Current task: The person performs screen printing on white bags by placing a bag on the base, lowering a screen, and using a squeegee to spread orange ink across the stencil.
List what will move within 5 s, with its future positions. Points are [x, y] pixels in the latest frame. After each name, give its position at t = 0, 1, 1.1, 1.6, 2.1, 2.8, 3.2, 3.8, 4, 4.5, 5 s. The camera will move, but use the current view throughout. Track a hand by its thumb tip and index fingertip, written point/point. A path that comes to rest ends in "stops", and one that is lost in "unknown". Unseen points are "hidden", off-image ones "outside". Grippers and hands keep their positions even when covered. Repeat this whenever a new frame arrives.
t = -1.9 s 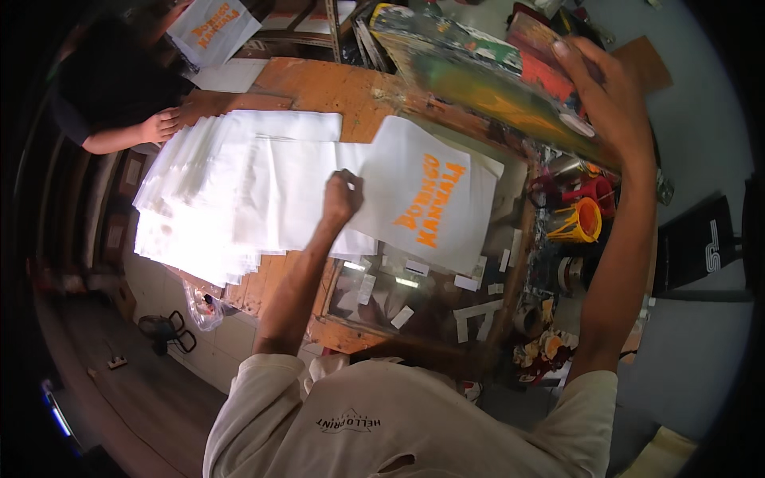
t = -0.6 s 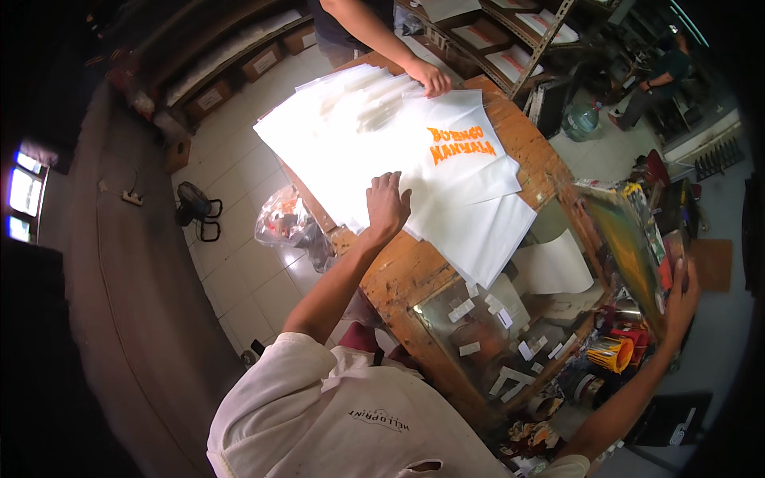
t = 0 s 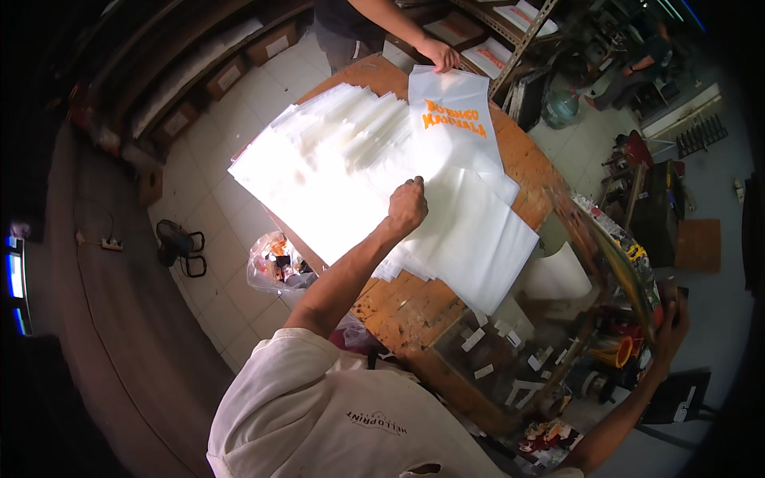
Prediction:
screen printing frame: [622, 269] [609, 244] [611, 244] [610, 252] [606, 251] [602, 260] [601, 257] [599, 257] [598, 257] [600, 257] [600, 264]
bunch of white bags: hidden [325, 194] [325, 194] [325, 194] [325, 194] [330, 189] [337, 185] [344, 182] [343, 181] [342, 175] [325, 153]
left hand: [418, 198]/[417, 188] [328, 161]/[316, 143] [323, 142]/[303, 118] [320, 149]/[300, 128] [319, 160]/[286, 158] [312, 137]/[276, 121] [318, 127]/[284, 132] [321, 132]/[301, 145] [326, 127]/[316, 137] [316, 120]/[315, 125] [282, 116]/[283, 129]
right hand: [672, 303]/[676, 291] [669, 309]/[672, 297] [669, 311]/[672, 300] [672, 317]/[669, 301] [665, 318]/[666, 303] [655, 319]/[660, 304] [654, 322]/[660, 307] [654, 321]/[660, 309] [653, 323]/[659, 310] stops

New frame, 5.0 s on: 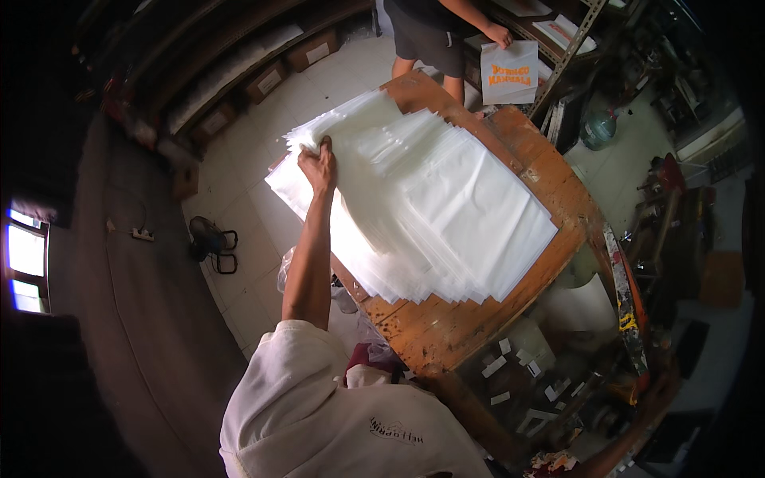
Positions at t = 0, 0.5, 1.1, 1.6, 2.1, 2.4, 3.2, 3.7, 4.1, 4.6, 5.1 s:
screen printing frame: [625, 305] [626, 306] [646, 320] [639, 310] [640, 302] [641, 300] [642, 292] [640, 288] [639, 290] [636, 286] [633, 295]
wooden squeegee: hidden hidden [673, 329] [680, 337] [680, 349] hidden hidden hidden hidden hidden hidden
bunch of white bags: [365, 179] [304, 155] [609, 326] [501, 232] [487, 224] [464, 218] stops
left hand: [322, 135]/[323, 149] [248, 112]/[238, 105] [489, 120]/[445, 63] [440, 209]/[423, 197] [417, 182]/[398, 180] [382, 175]/[364, 176] [277, 184]/[277, 200] [303, 193]/[295, 185] [302, 188]/[297, 189] [297, 175]/[294, 172] [289, 175]/[284, 175]
right hand: [665, 373]/[674, 357] [664, 364]/[672, 350] [680, 336]/[687, 324] [690, 340]/[694, 327] [685, 348]/[689, 332] [677, 354]/[687, 338] [674, 356]/[690, 337] [679, 354]/[690, 337] [680, 360]/[688, 343] [677, 356]/[684, 340] [678, 360]/[681, 345]

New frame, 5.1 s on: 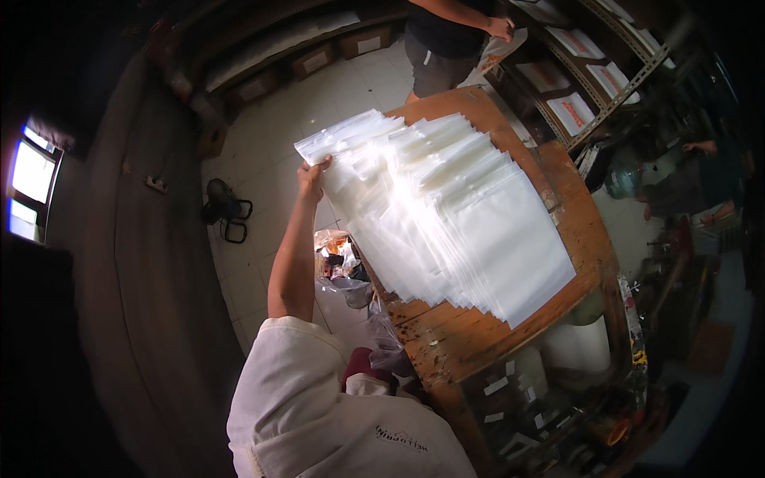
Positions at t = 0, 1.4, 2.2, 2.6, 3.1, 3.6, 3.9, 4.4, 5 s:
screen printing frame: [631, 341] [640, 369] [659, 397] [656, 409] [655, 405] [655, 409] [654, 404] [654, 387] [599, 386]
wooden squeegee: hidden [660, 388] hidden hidden hidden hidden hidden hidden [567, 412]
white bag: hidden [504, 264] [565, 357] [559, 362] [559, 363] [559, 364] [557, 364] [556, 361] hidden
left hand: [331, 156]/[325, 155] [499, 308]/[502, 290] [539, 404]/[556, 390] [517, 415]/[535, 399] [516, 416]/[532, 402] [515, 418]/[533, 403] [512, 417]/[530, 404] [510, 418]/[526, 406] [538, 411]/[542, 406]
right hand: [660, 407]/[665, 394] [664, 394]/[671, 387] [688, 372]/[672, 393] [690, 393]/[680, 391] [689, 389]/[675, 392] [688, 398]/[677, 391] [689, 387]/[674, 390] [692, 367]/[676, 385] [563, 413]/[585, 404]

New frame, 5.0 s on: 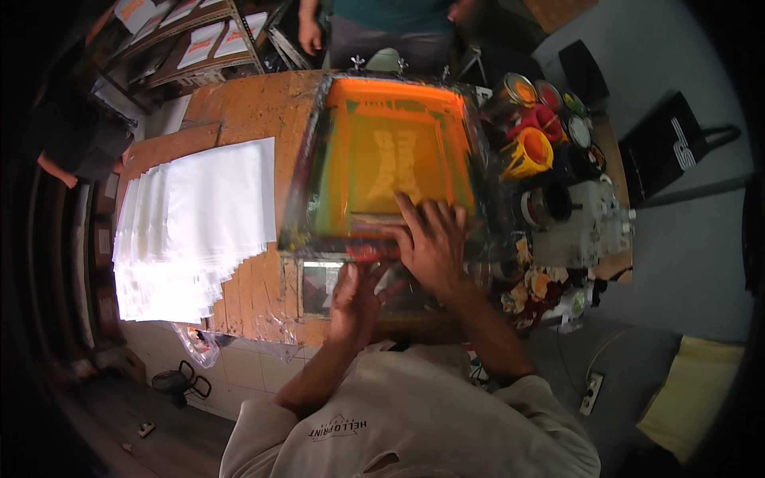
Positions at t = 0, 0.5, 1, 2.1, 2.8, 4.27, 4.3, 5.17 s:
screen printing frame: [392, 161] [385, 171] [388, 173] [391, 173] [387, 173] [384, 53] [382, 49] [382, 70]
wooden squeegee: [397, 223] [397, 97] [396, 143] [391, 200] [399, 102] hidden hidden [430, 17]
white bag: hidden hidden hidden hidden hidden [390, 178] [383, 176] [159, 95]
white bag: hidden hidden hidden hidden hidden [257, 157] [257, 157] [203, 233]
left hand: [348, 268]/[366, 252] [354, 276]/[364, 278] [361, 274]/[364, 274] [352, 270]/[361, 269] [356, 274]/[363, 275] [321, 183]/[311, 190] [315, 181]/[307, 189] [275, 234]/[265, 225]
right hand: [400, 227]/[402, 194] [400, 107]/[386, 84] [401, 154]/[383, 130] [394, 205]/[377, 178] [401, 107]/[386, 82] [419, 6]/[446, 33] outside/[446, 29] [426, 13]/[438, 8]

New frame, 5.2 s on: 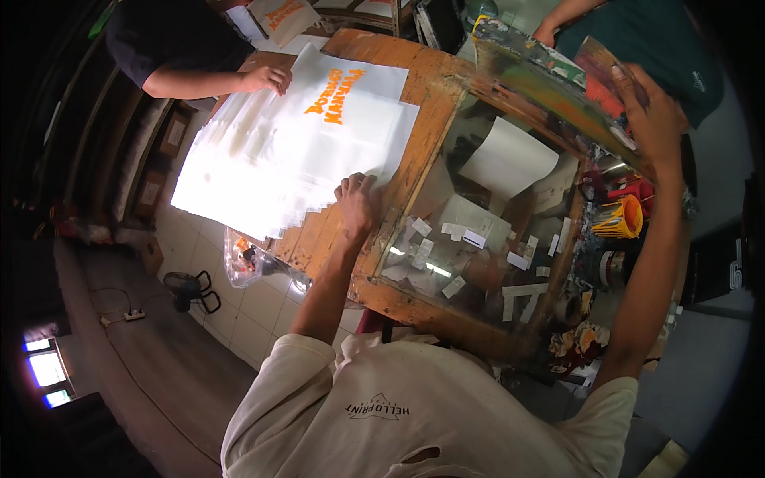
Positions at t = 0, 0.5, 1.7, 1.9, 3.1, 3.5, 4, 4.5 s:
screen printing frame: [562, 93] [563, 89] [607, 124] [617, 133] [599, 131] [567, 165] [510, 182] [508, 183]
wooden squeegee: [612, 72] [603, 74] hidden hidden hidden [569, 163] [494, 241] [516, 169]
white bag: [349, 149] [448, 162] [528, 195] [524, 196] [501, 195] [508, 218] hidden hidden
left hand: [381, 191]/[373, 178] [457, 213]/[444, 181] [499, 277]/[506, 246] [509, 280]/[517, 249] [511, 284]/[519, 257] [502, 246]/[496, 209] [442, 247]/[450, 255] [443, 249]/[448, 259]

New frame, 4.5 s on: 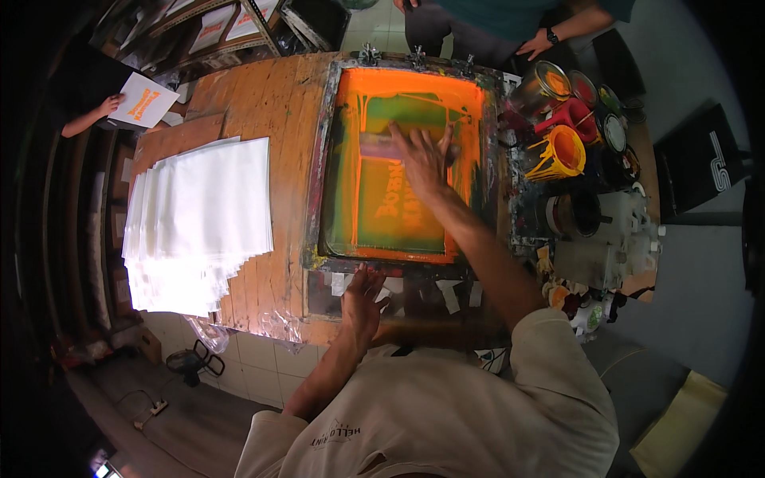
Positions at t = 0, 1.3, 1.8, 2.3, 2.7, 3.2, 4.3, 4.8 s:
screen printing frame: [406, 167] [394, 173] [383, 90] [364, 37] [384, 47] [360, 60] hidden [456, 83]
wooden squeegee: [409, 148] [404, 235] [412, 53] outside outside [412, 3] hidden hidden
white bag: hidden hidden [404, 182] [275, 161] [191, 88] stops
white bag: hidden hidden [218, 216] [218, 216] [224, 227] [244, 225] [410, 183] [414, 185]
left hand: [358, 266]/[372, 271] [356, 263]/[366, 256] [337, 185]/[325, 188] [208, 182]/[193, 181] [305, 254]/[286, 242] [314, 232]/[302, 221] [433, 263]/[426, 232] [434, 265]/[429, 236]
right hand: [414, 152]/[394, 123] [394, 244]/[398, 200] [414, 32]/[457, 49] outside outside outside unknown

